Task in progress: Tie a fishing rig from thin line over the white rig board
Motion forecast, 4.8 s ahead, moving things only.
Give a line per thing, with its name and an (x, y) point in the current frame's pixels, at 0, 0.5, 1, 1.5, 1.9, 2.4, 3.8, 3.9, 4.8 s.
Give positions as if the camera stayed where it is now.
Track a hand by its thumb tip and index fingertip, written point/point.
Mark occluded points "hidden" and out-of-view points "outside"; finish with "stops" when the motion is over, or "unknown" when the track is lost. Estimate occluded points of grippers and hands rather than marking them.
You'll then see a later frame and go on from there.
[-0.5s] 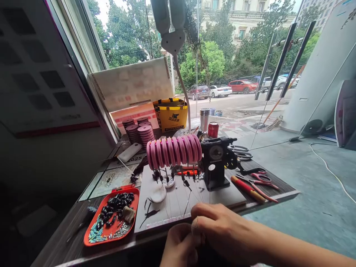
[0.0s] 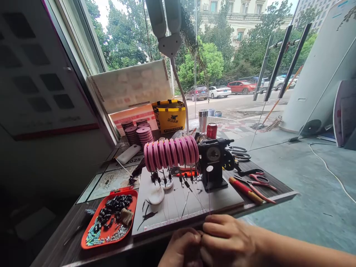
thin fishing line: (199, 204) (186, 203) (186, 203) (197, 201) (199, 206) (185, 203) (198, 206) (198, 206) (183, 208)
left hand: (198, 237)/(196, 241) (199, 226)/(199, 241) (192, 226)/(198, 232) (197, 233)/(197, 238) (196, 235)/(195, 236) (186, 227)/(196, 227) (192, 236)/(191, 235) (195, 236)/(192, 235) (194, 234)/(202, 240)
right hand: (212, 263)/(208, 260) (194, 223)/(204, 229) (193, 211)/(198, 215) (204, 234)/(200, 244) (204, 252)/(201, 257) (187, 215)/(197, 218) (203, 253)/(198, 251) (206, 253)/(199, 247) (184, 218)/(189, 221)

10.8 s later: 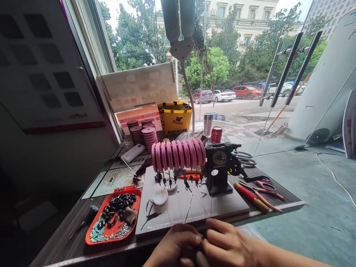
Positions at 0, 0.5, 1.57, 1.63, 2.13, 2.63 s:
thin fishing line: (204, 209) (198, 206) (189, 207) (188, 208) (200, 207) (188, 209)
left hand: (197, 240)/(195, 237) (206, 234)/(199, 240) (196, 232)/(206, 245) (199, 237)/(203, 244) (203, 240)/(198, 244) (200, 237)/(204, 247)
right hand: (213, 255)/(208, 257) (200, 245)/(207, 259) (193, 223)/(197, 224) (197, 232)/(198, 237) (206, 255)/(206, 264) (191, 224)/(195, 225)

